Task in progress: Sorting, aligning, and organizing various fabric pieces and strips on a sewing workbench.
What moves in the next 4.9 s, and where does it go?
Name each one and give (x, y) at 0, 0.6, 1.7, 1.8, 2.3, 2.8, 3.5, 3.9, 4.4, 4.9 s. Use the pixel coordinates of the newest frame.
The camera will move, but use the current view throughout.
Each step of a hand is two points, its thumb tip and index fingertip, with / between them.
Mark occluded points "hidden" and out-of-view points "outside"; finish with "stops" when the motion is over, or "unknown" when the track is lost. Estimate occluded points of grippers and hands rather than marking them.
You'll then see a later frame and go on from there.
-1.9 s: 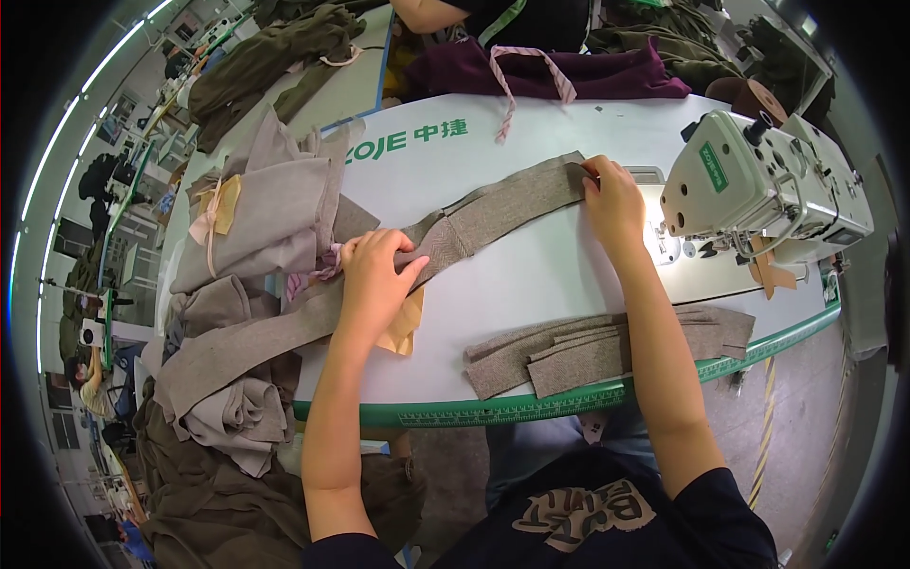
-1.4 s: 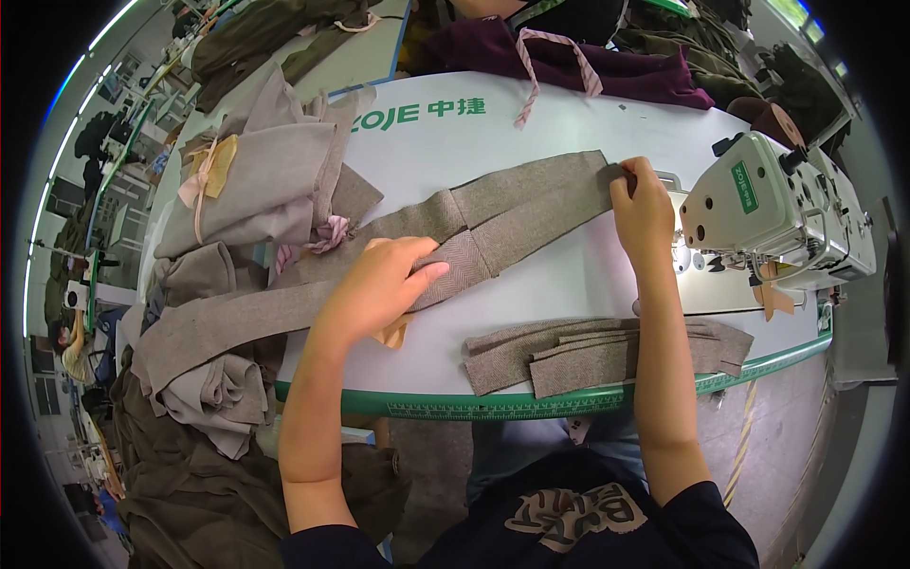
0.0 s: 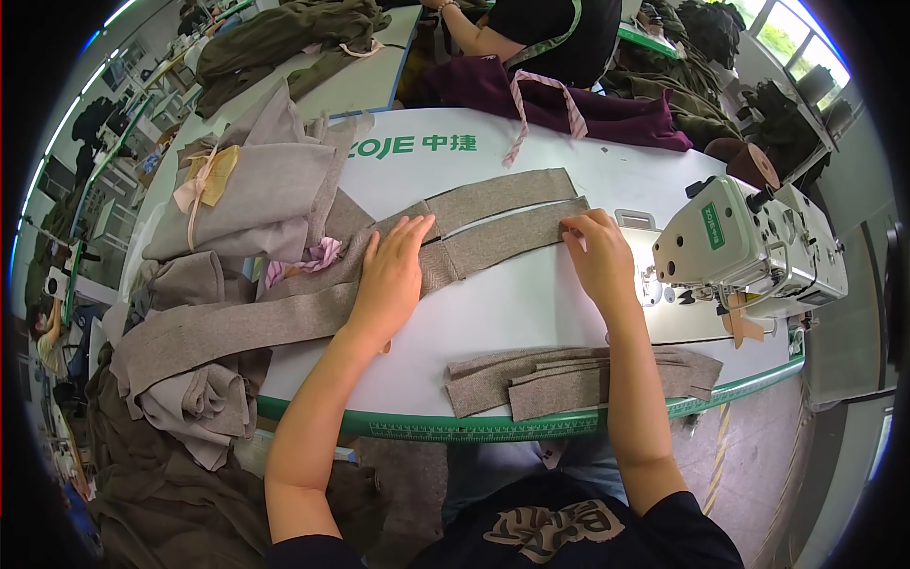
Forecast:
long gray-brown seamed fabric strip: (355, 299) (351, 300) (352, 301) (354, 300) (345, 291) (349, 267) (341, 273) (336, 278) (317, 279) (332, 276)
left hand: (412, 259)/(431, 220) (409, 266)/(440, 247) (412, 260)/(430, 248) (414, 259)/(429, 247) (429, 251)/(444, 241) (182, 272)/(184, 259) (125, 373)/(129, 377) (149, 398)/(148, 401) (94, 381)/(96, 386) (127, 376)/(132, 378)
right hand: (570, 235)/(569, 228) (577, 235)/(575, 227) (582, 233)/(579, 224) (583, 232)/(581, 222) (526, 228)/(519, 214) (491, 238)/(475, 208) unknown

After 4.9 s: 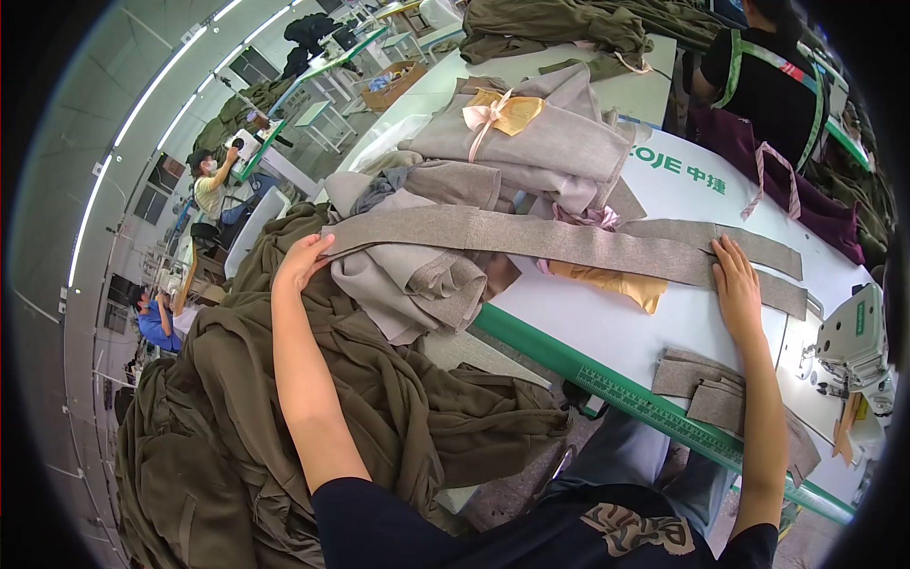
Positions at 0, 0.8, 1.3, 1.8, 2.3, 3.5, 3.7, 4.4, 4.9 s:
long gray-brown seamed fabric strip: (573, 243) (574, 245) (578, 226) (556, 186) (582, 226) stops
second long gray-brown fabric strip: (630, 229) (630, 226) (567, 250) (606, 236) (645, 223) stops
bunch of short curved fabric strips: (731, 411) (731, 411) (731, 411) (731, 411) (731, 411) (746, 416) (739, 424) (687, 431) (683, 399)
left hand: (331, 233)/(333, 238) (300, 208)/(309, 207) (298, 221)/(305, 220) (246, 196)/(250, 191) (342, 148)/(341, 137) (682, 389)/(679, 380) (674, 391)/(670, 380) (619, 382)/(619, 370) (596, 347)/(598, 344)
right hand: (719, 269)/(719, 243) (712, 262)/(724, 254) (710, 239)/(726, 235) (700, 221)/(724, 223) (774, 393)/(776, 380) (774, 460)/(784, 460) (770, 471)/(779, 473) (732, 478)/(742, 473) (733, 450)/(740, 445)

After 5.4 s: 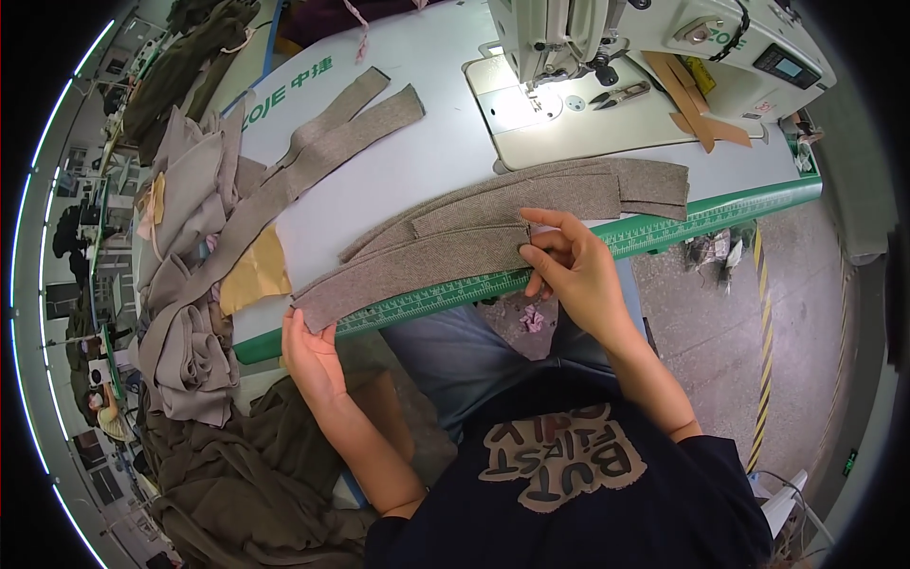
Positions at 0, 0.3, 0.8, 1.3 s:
bunch of short curved fabric strips: (408, 266) (408, 268) (336, 234) (345, 203)
left hand: (292, 310)/(298, 294) (307, 304)/(301, 284) (254, 286)/(247, 270) (266, 255)/(251, 243)
right hand: (524, 253)/(524, 219) (525, 253)/(526, 229) (455, 187)/(464, 180) (454, 148)/(459, 138)

